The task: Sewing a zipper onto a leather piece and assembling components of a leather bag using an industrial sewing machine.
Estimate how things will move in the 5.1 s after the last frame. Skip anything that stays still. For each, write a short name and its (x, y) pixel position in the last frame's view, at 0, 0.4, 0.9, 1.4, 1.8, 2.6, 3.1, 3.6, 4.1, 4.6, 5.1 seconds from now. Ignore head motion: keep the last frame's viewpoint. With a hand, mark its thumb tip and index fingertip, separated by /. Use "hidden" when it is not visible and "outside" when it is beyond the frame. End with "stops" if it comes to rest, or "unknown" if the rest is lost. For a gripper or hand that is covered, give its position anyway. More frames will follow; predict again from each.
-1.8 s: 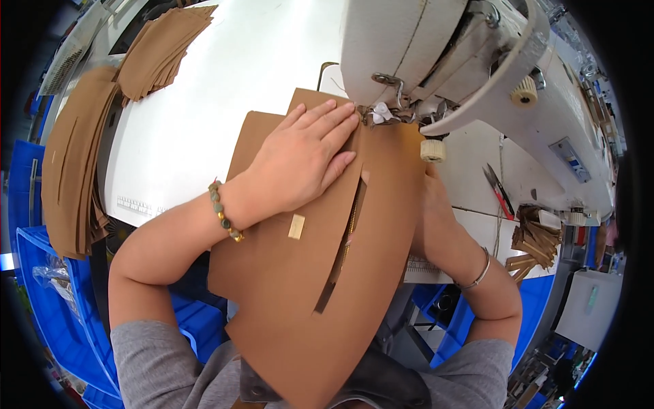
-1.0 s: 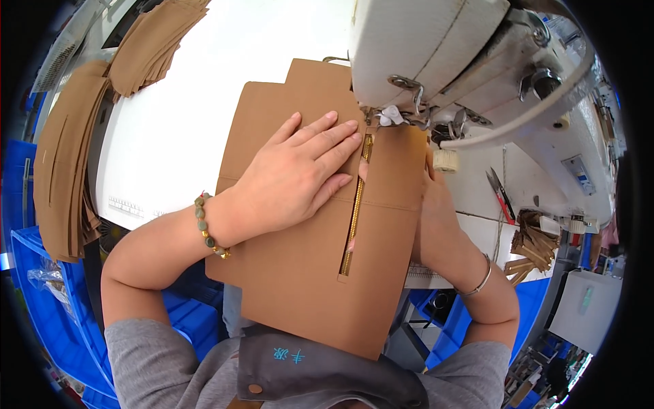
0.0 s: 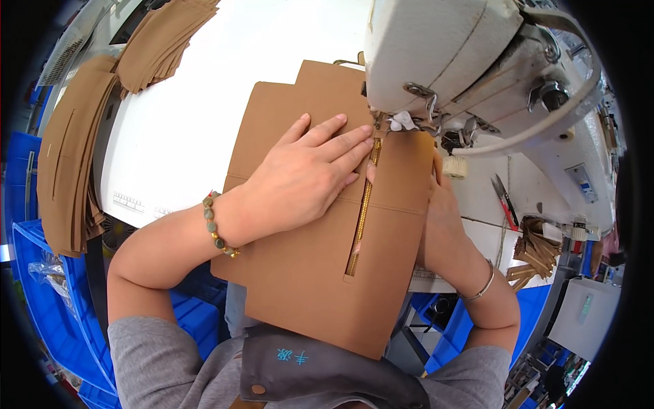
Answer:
brown leather panel with gold zipper: (332, 210) (331, 209) (329, 199) (329, 199) (330, 199) (330, 199) (333, 199) (333, 198) (332, 199) (332, 198) (336, 186)
left hand: (346, 174)/(370, 138) (349, 172)/(369, 138) (357, 190)/(365, 142) (359, 191)/(368, 138) (360, 190)/(370, 138) (361, 190)/(370, 136) (362, 189)/(367, 138) (358, 197)/(365, 142) (352, 205)/(365, 148) (353, 201)/(369, 150) (358, 187)/(371, 138)
right hand: (373, 218)/(369, 164) (380, 216)/(370, 170) (382, 196)/(394, 163) (372, 202)/(382, 149) (371, 202)/(382, 150) (370, 199)/(380, 152) (463, 131)/(459, 124) (392, 177)/(401, 139) (370, 205)/(381, 160) (370, 204)/(381, 158) (374, 192)/(383, 146)

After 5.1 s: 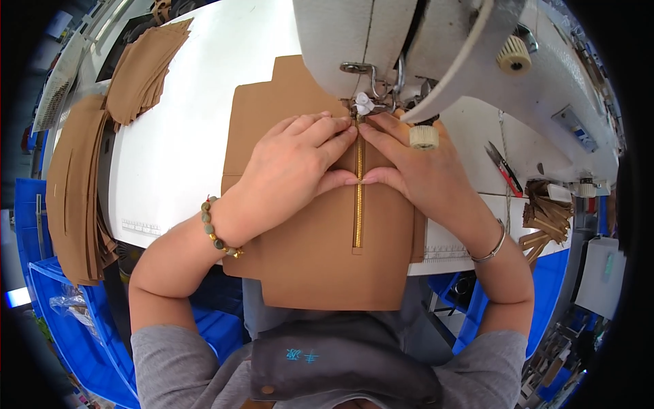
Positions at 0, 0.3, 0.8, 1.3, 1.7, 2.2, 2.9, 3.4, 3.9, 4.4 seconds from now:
brown leather panel with gold zipper: (325, 181) (325, 174) (324, 172) (324, 173) (324, 172) (322, 169) (322, 168) (322, 168) (321, 162) (321, 162)
left hand: (347, 178)/(351, 128) (348, 172)/(351, 125) (347, 173)/(346, 128) (333, 272)/(346, 230) (325, 227)/(309, 237) (317, 226)/(304, 236) (325, 247)/(323, 231) (323, 259)/(334, 228) (302, 224)/(305, 203) (306, 229)/(310, 212)
right hand: (364, 181)/(365, 133) (365, 177)/(367, 127) (368, 160)/(389, 147) (421, 240)/(427, 234) (366, 254)/(364, 240) (366, 253)/(363, 239) (369, 265)/(367, 247) (365, 271)/(359, 252) (369, 260)/(365, 245) (368, 260)/(364, 246)

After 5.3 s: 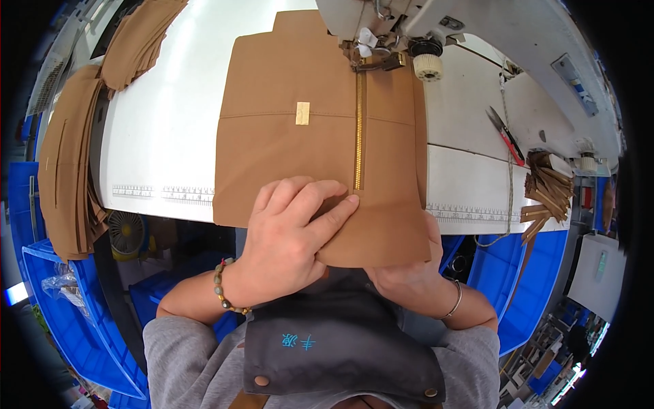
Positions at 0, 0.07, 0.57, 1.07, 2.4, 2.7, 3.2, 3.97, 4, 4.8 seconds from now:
brown leather panel with gold zipper: (322, 121) (321, 121) (321, 121) (321, 122) (325, 88) (325, 84) (309, 55) (308, 45) (308, 45) (300, 45)
left hand: (334, 242)/(351, 200) (338, 244)/(351, 199) (360, 287)/(348, 202) (333, 237)/(350, 183) (347, 164)/(348, 90) (345, 154)/(345, 94) (346, 129)/(345, 83) (348, 136)/(346, 91) (348, 136)/(346, 90) (351, 130)/(349, 83)
right hand: (371, 248)/(357, 228) (371, 248)/(357, 228) (418, 223)/(427, 216) (363, 232)/(359, 198) (360, 181)/(362, 144) (360, 175)/(362, 140) (358, 137)/(365, 106) (371, 130)/(373, 101) (376, 120)/(379, 97) (370, 119)/(366, 93)

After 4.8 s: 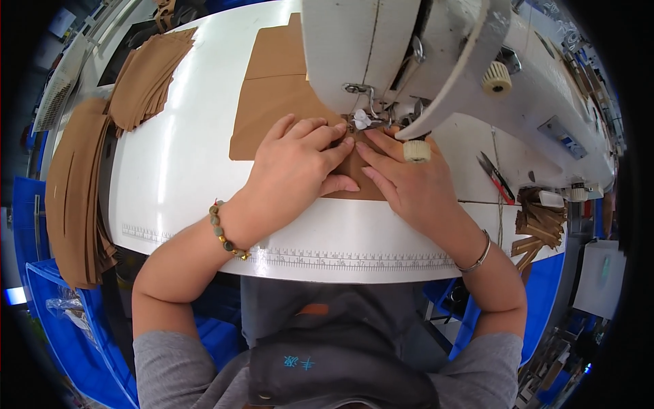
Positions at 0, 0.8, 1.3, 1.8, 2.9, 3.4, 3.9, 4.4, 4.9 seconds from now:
brown leather panel with gold zipper: (301, 102) (303, 100) (313, 101) (315, 100) (310, 121) (386, 147) stops
red-handled thread snips: (497, 178) (497, 178) (497, 178) (497, 178) (493, 183) (508, 211) (511, 219) stops
left hand: (350, 186)/(347, 140) (354, 190)/(349, 139) (358, 188)/(351, 140) (359, 188)/(350, 141) (391, 189)/(386, 147) (305, 185)/(333, 172) (322, 186)/(345, 170) (376, 196)/(393, 169) (373, 197)/(394, 170)
right hand: (367, 174)/(363, 149) (494, 178)/(496, 173) (602, 188)/(599, 180) (610, 191)/(608, 186) (487, 182)/(494, 173) (504, 212)/(508, 202) (616, 153)/(614, 153) (613, 152)/(612, 151) (615, 170)/(615, 164)

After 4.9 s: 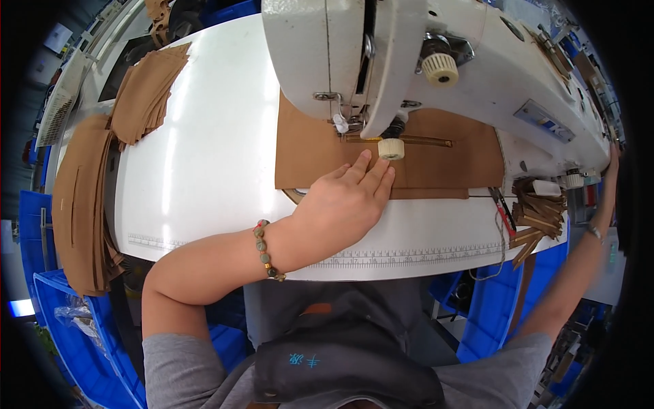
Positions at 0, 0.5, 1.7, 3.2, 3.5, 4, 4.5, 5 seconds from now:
brown leather panel with gold zipper: (373, 146) (377, 148) (423, 165) (370, 153) (368, 149) (363, 135) stops
left hand: (365, 198)/(384, 170) (351, 181)/(373, 150) (365, 187)/(403, 158) (311, 177)/(335, 145) (320, 173)/(337, 142) (328, 173)/(340, 142) (334, 175)/(343, 144) (336, 175)/(345, 145)

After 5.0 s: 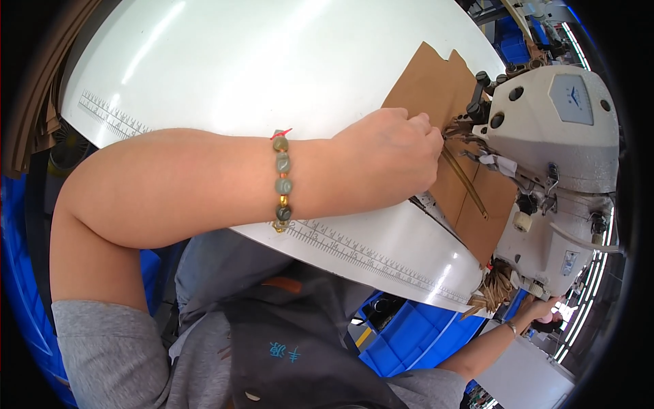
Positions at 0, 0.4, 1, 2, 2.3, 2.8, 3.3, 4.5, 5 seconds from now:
brown leather panel with gold zipper: (452, 153) (452, 154) (453, 155) (449, 174) (444, 172) (447, 172) (449, 171) (393, 217) (404, 229)
left hand: (401, 167)/(424, 146) (401, 167)/(424, 146) (401, 167)/(422, 146) (403, 176)/(423, 145) (400, 171)/(427, 146) (402, 170)/(425, 143) (407, 164)/(428, 142) (391, 150)/(412, 128) (376, 188)/(413, 150)
right hand: (557, 298)/(555, 287) (558, 296)/(554, 288) (547, 293)/(550, 287) (442, 205)/(456, 188) (422, 182)/(431, 172) (426, 177)/(436, 165) (436, 176)/(438, 163) (399, 202)/(421, 171) (391, 215)/(427, 165)

